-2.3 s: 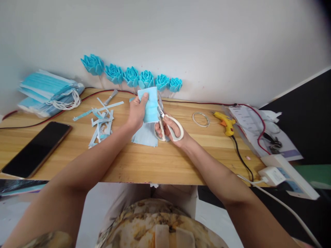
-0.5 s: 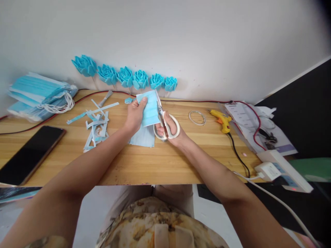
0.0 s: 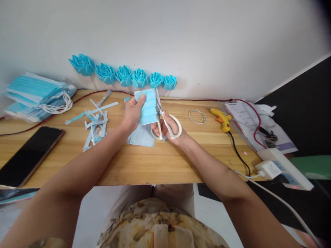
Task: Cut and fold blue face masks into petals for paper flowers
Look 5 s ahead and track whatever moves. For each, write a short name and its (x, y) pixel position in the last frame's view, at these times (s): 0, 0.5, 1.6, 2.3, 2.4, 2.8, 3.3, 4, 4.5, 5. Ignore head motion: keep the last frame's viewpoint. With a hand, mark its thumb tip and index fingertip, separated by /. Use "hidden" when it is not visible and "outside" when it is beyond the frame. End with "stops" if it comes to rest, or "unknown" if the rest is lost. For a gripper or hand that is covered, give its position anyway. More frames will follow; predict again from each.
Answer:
white-handled scissors: (161, 115) (165, 112) (164, 113) (188, 97) (189, 103) (207, 126) stops
blue face mask piece: (147, 106) (152, 109) (151, 110) (148, 107) (149, 107) (149, 108) (157, 116) (161, 111) (164, 116) (167, 112)
left hand: (147, 94)/(146, 102) (154, 98)/(153, 105) (154, 99)/(152, 106) (149, 95)/(149, 101) (149, 95)/(149, 102) (150, 96)/(149, 102) (162, 105)/(158, 110) (160, 106)/(156, 108) (162, 112)/(159, 110) (156, 106)/(154, 111)
right hand: (163, 108)/(156, 122) (168, 104)/(158, 120) (166, 110)/(156, 113) (180, 96)/(179, 90) (179, 107)/(184, 96) (205, 131)/(205, 122) (187, 109)/(181, 103) (175, 105)/(174, 109) (172, 108)/(176, 115) (180, 103)/(185, 114)

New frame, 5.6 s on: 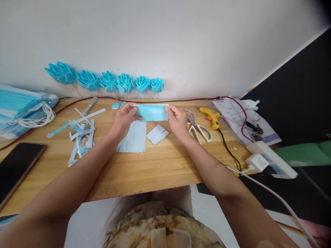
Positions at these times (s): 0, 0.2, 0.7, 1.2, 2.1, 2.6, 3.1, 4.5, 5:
blue face mask piece: (152, 112) (152, 111) (153, 111) (152, 110) (154, 111) (152, 111) (154, 113) (157, 120) (157, 112)
left hand: (140, 108)/(137, 108) (141, 107)/(138, 108) (142, 108)/(138, 113) (142, 107)/(139, 111) (142, 107)/(138, 113) (139, 104)/(137, 110) (149, 114)/(144, 113) (149, 123)/(147, 125) (145, 110)/(141, 112)
right hand: (165, 107)/(169, 117) (166, 107)/(168, 116) (166, 105)/(172, 103) (165, 106)/(168, 103) (167, 105)/(168, 105) (165, 107)/(165, 99) (169, 105)/(169, 112) (170, 104)/(170, 110) (172, 103)/(173, 110)

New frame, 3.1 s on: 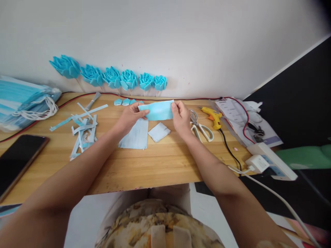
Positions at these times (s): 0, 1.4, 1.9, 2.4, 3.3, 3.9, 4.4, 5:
blue face mask piece: (157, 110) (160, 117) (160, 109) (160, 109) (156, 110) (158, 112) (159, 121) (159, 116)
left hand: (152, 111)/(147, 110) (152, 120)/(149, 122) (148, 107)/(144, 109) (150, 108)/(149, 110) (147, 105)/(143, 109) (149, 107)/(146, 109) (157, 112)/(151, 122) (156, 113)/(155, 105)
right hand: (172, 103)/(171, 110) (174, 102)/(173, 107) (176, 100)/(176, 108) (175, 101)/(175, 109) (167, 106)/(175, 113) (171, 102)/(178, 113) (163, 109)/(166, 117) (168, 106)/(171, 115)

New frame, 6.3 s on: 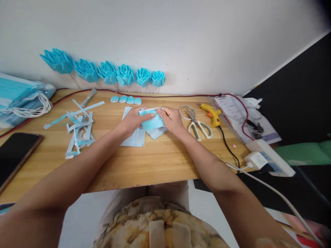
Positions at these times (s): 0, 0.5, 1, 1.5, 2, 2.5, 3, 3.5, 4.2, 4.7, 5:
blue face mask piece: (152, 119) (155, 110) (153, 106) (152, 106) (151, 107) (153, 105) (152, 104) (152, 104) (154, 113) (149, 114) (153, 108)
left hand: (157, 115)/(150, 116) (149, 106)/(144, 112) (148, 106)/(147, 105) (144, 98)/(142, 106) (142, 99)/(142, 105) (144, 103)/(140, 97) (143, 101)/(141, 98) (142, 100)/(139, 102) (148, 100)/(143, 111) (140, 91)/(139, 108) (140, 94)/(143, 101)
right hand: (157, 108)/(166, 118) (168, 101)/(175, 112) (163, 103)/(164, 108) (166, 100)/(166, 110) (163, 103)/(165, 95) (164, 103)/(167, 91) (163, 103)/(162, 96) (165, 104)/(165, 109) (161, 104)/(164, 114) (159, 104)/(161, 116) (166, 100)/(164, 102)

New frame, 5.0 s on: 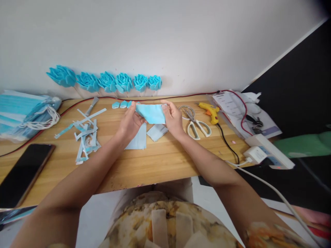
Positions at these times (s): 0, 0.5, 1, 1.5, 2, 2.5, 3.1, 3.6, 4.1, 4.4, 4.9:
blue face mask piece: (152, 113) (154, 110) (151, 109) (151, 111) (157, 110) (153, 118) (146, 118) (148, 113) (148, 116) (152, 114) (154, 117)
left hand: (139, 101)/(142, 107) (141, 110)/(143, 105) (144, 112)/(144, 105) (142, 110)/(142, 110) (148, 112)/(144, 117) (154, 117)/(154, 116) (151, 114)/(148, 116) (150, 113)/(149, 107) (154, 118)/(151, 107) (153, 116)/(149, 117) (154, 118)/(148, 119)
right hand: (163, 105)/(161, 105) (164, 106)/(160, 104) (161, 111)/(159, 104) (162, 109)/(161, 109) (167, 101)/(168, 105) (160, 109)/(159, 111) (145, 123)/(145, 126) (148, 120)/(145, 121) (153, 113)/(153, 115) (155, 112)/(155, 112) (157, 109)/(156, 115)

